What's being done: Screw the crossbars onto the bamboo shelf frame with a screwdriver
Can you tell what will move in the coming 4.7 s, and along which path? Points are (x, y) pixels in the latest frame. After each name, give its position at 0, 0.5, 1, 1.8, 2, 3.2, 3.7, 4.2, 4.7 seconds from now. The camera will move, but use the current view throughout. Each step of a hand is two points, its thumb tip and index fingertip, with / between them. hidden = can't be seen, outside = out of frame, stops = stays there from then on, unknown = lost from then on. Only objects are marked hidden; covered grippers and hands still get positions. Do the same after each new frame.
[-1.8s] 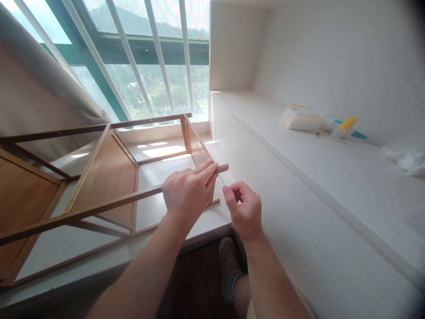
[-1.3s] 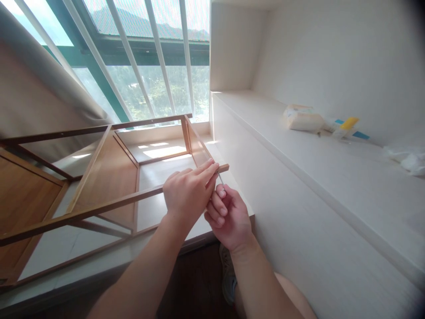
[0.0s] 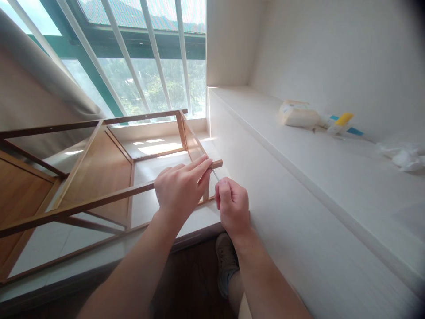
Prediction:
bamboo shelf frame: (101, 175) (98, 180) (96, 179) (94, 180) (92, 180) (94, 179) (95, 179) (92, 179) (92, 180)
right hand: (222, 180)/(220, 201) (220, 184)/(218, 200) (216, 182)/(213, 195) (216, 179)/(217, 193) (218, 179)/(215, 199) (226, 178)/(218, 199) (222, 179)/(218, 202) stops

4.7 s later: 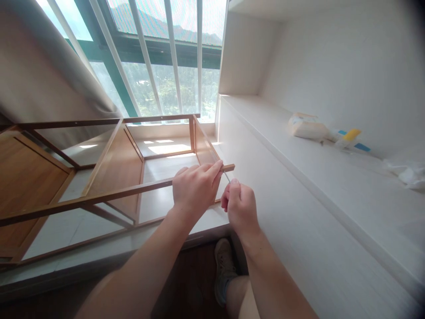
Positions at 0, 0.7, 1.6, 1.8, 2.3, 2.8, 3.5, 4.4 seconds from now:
right hand: (231, 182)/(226, 206) (231, 181)/(232, 199) (230, 182)/(228, 204) (231, 181)/(230, 203) (228, 184)/(234, 200) (230, 184)/(232, 207) stops

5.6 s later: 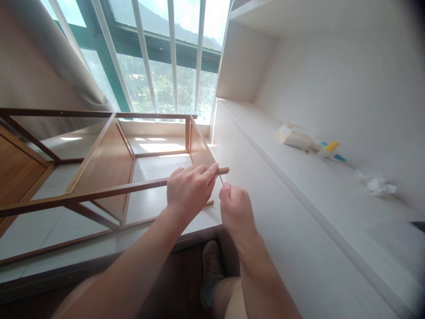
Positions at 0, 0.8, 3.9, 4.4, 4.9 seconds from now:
small metal screwdriver: (221, 180) (199, 199) hidden hidden (296, 246)
left hand: (215, 175)/(217, 167) (226, 171)/(227, 172) (311, 157)/(318, 159) (293, 191)/(311, 166) outside
right hand: (225, 185)/(223, 204) (204, 203)/(199, 226) unknown

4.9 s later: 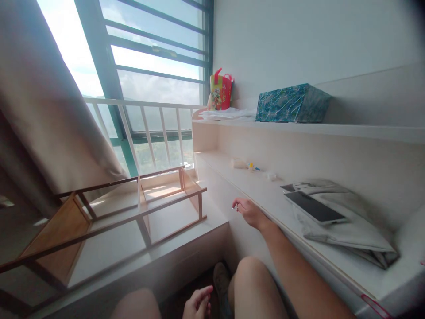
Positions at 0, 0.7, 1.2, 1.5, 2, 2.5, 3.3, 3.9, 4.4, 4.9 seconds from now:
bamboo shelf frame: (136, 213) (136, 213) (136, 213) (136, 213) (136, 213) (128, 215) (116, 220) (114, 202) (118, 195) (124, 198)
small metal screwdriver: (237, 207) (224, 249) (213, 286) (198, 287) (194, 277) (194, 277) (195, 279) (195, 285) (193, 287) (192, 290)
left hand: (212, 295)/(214, 291) (212, 303)/(216, 297) (205, 294)/(205, 287) (198, 284)/(195, 280) (194, 266)/(191, 268) (172, 244)/(168, 239) (138, 265)/(135, 269) (112, 241)/(112, 240) (107, 221)/(106, 221) (110, 205)/(111, 204)
right hand: (238, 205)/(233, 208) (243, 199)/(237, 196) (212, 282)/(210, 285) (198, 289)/(193, 286) (193, 270)/(195, 277) (193, 270)/(196, 276) (194, 272)/(197, 280) (194, 276)/(196, 284) (192, 280)/(195, 287) (191, 282)/(194, 289)

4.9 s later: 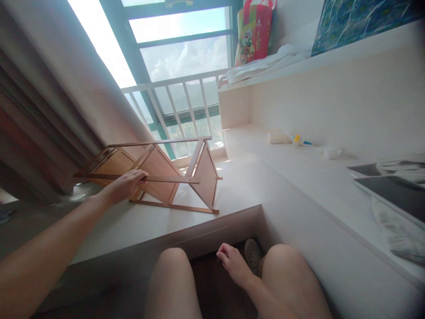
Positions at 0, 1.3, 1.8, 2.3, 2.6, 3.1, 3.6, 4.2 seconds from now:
bamboo shelf frame: (158, 175) (155, 187) (154, 190) (146, 195) (143, 197) (150, 194) (171, 197) (187, 196)
small metal screwdriver: (218, 259) hidden (155, 210) hidden hidden hidden hidden hidden
left hand: (146, 181)/(147, 180) (134, 194)/(126, 185) (199, 241)/(203, 243) (194, 235)/(196, 235) (184, 241)/(184, 242) (145, 243)/(151, 259) (140, 227)/(140, 245) (147, 210)/(142, 226)

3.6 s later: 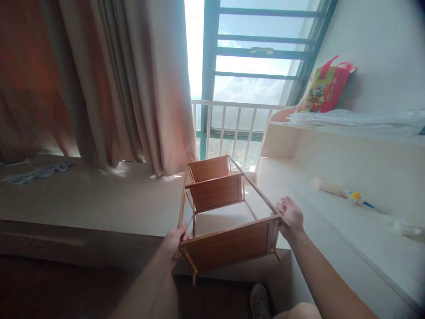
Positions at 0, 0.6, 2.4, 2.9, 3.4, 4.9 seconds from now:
bamboo shelf frame: (219, 206) (234, 211) (226, 212) (226, 212) (231, 205) (229, 208)
small metal screwdriver: hidden hidden outside outside (251, 264) hidden
left hand: (190, 222)/(184, 239) (196, 209)/(186, 221) unknown
right hand: (283, 196)/(284, 202) (299, 238)/(292, 242) outside outside (253, 252)/(253, 262) (250, 243)/(245, 260)

